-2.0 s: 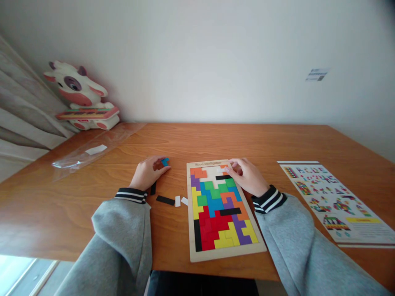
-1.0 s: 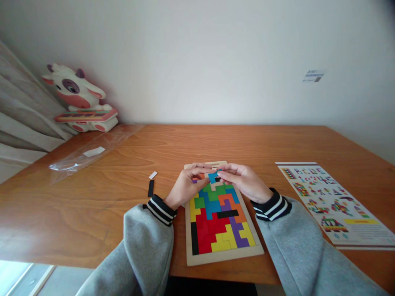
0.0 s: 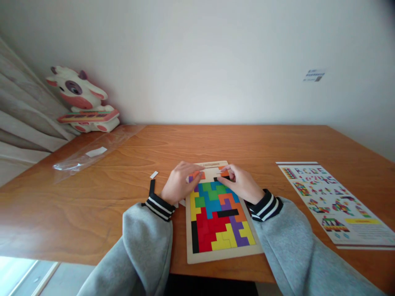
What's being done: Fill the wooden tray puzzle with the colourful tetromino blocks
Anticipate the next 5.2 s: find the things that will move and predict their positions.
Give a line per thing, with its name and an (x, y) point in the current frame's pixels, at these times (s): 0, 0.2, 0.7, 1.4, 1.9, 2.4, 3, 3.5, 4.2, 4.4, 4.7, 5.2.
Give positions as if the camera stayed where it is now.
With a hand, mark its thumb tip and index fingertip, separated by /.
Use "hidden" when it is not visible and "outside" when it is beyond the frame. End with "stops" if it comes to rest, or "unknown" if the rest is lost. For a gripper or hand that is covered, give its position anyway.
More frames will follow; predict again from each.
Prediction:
black bar block: (163, 201) (163, 201) (165, 202) (204, 180) (206, 181) stops
black bar block: (152, 187) (152, 187) (152, 187) (152, 187) (152, 187) (152, 187) (152, 187) (154, 188) (208, 171) (215, 171) (220, 171) (217, 172)
left hand: (201, 173)/(204, 170) (175, 164)/(176, 163) (159, 206)/(167, 196) (203, 182)/(207, 180) (210, 191)/(213, 186) (201, 185)/(205, 179) (159, 206)/(166, 196) (155, 192)/(161, 183) (205, 171)/(209, 170) (215, 173)/(218, 172) (217, 178)/(221, 177) (216, 182)/(219, 178)
right hand: (218, 178)/(222, 173) (223, 171)/(225, 170) (224, 168)/(225, 167) (224, 166)/(225, 166) (224, 168)/(223, 168) (217, 172)/(217, 170) (216, 175)/(217, 174) (224, 164)/(226, 164) (230, 158)/(230, 159) (230, 157)/(230, 159) (230, 159)/(228, 159) (228, 168)/(221, 169)

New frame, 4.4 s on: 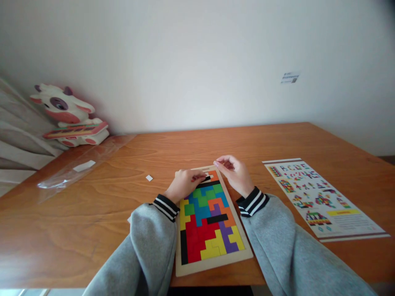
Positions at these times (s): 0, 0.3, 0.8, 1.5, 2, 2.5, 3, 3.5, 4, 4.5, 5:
left hand: (204, 178)/(207, 177) (205, 183)/(209, 182) (204, 187)/(208, 183) (198, 181)/(200, 177) (199, 184)/(201, 182) (198, 183)/(199, 177) (199, 184)/(200, 180) (175, 176)/(180, 174) (189, 183)/(191, 175) (179, 175)/(180, 176) (178, 174)/(179, 176)
right hand: (215, 162)/(217, 163) (216, 164)/(215, 163) (216, 172)/(209, 173) (216, 177)/(205, 176) (210, 178)/(207, 176) (205, 176)/(209, 175) (208, 178)/(210, 177) (216, 169)/(212, 168) (199, 179)/(197, 178) (190, 186)/(193, 179) (186, 184)/(192, 180)

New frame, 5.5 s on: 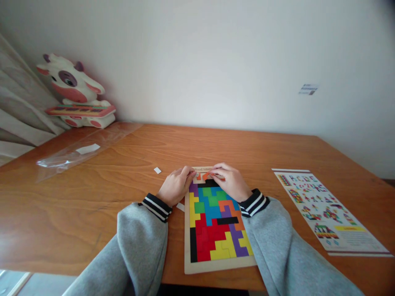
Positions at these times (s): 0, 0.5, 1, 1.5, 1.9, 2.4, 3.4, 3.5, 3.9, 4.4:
left hand: (194, 173)/(194, 175) (195, 175)/(194, 176) (193, 174)/(192, 176) (193, 175)/(192, 176) (193, 175)/(192, 176) (195, 175)/(194, 174) (200, 186)/(201, 186) (200, 186)/(201, 185) (202, 191)/(208, 180) (202, 191)/(207, 181)
right hand: (212, 175)/(207, 175) (212, 176)/(206, 177) (211, 181)/(206, 177) (211, 182)/(206, 176) (211, 182)/(206, 176) (211, 182)/(206, 176) (218, 176)/(210, 173) (218, 176)/(213, 174) (214, 182)/(217, 179) (215, 179)/(219, 180)

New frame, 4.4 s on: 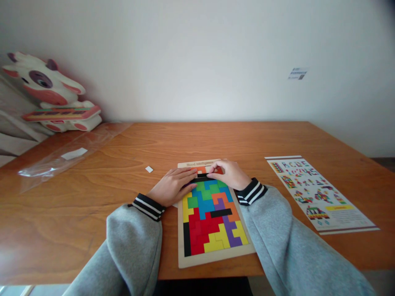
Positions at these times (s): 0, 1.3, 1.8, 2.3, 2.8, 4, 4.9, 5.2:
black bar block: (204, 175) (213, 164) (213, 163) (213, 161) (216, 160) hidden (212, 162) (213, 158)
right hand: (207, 173)/(211, 174) (209, 171)/(207, 168) (209, 172)/(208, 165) (209, 172)/(207, 163) (207, 171)/(209, 161) unknown

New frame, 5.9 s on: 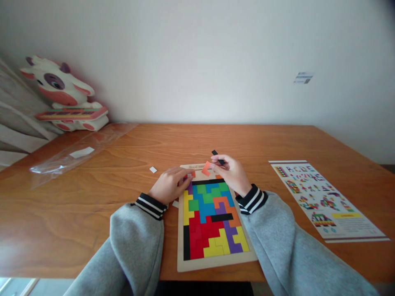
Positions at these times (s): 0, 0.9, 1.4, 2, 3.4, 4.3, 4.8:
black bar block: (218, 158) (207, 166) (225, 160) (219, 159) (205, 168) (203, 171) (218, 159)
orange puzzle block: (207, 169) (198, 171) (195, 167) (195, 167) (197, 172) (197, 175) (199, 175)
left hand: (193, 178)/(196, 172) (199, 175)/(199, 172) (195, 171)/(194, 166) (195, 171)/(192, 165) (190, 179)/(196, 174) (188, 183)/(199, 177) (188, 186)/(202, 180)
right hand: (210, 165)/(211, 159) (203, 171)/(202, 170) (216, 171)/(219, 163) (212, 168)/(214, 165) (204, 180)/(199, 174) (204, 180)/(198, 178) (215, 163)/(212, 163)

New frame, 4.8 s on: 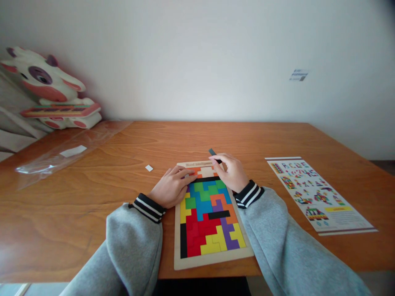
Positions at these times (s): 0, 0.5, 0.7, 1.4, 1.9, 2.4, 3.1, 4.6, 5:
black bar block: (215, 156) (219, 154) (213, 159) (205, 172) (210, 171) stops
small white block: (149, 168) (149, 168) (149, 168) (149, 168) (149, 168) (149, 168) (149, 168) (148, 194) (149, 204)
left hand: (186, 184)/(199, 178) (185, 184)/(198, 178) (185, 184)/(198, 178) (185, 184)/(197, 178) (188, 185)/(201, 176) (187, 180)/(198, 171) (155, 167)/(153, 161) (146, 199)/(150, 189) (147, 209)/(155, 198)
right hand: (213, 160)/(209, 160) (219, 156)/(218, 149) (215, 159)/(213, 158) (206, 171)/(205, 165) (205, 174)/(205, 168) (214, 161)/(211, 163) (215, 163)/(213, 164) (190, 190)/(188, 191) (170, 215)/(163, 207)

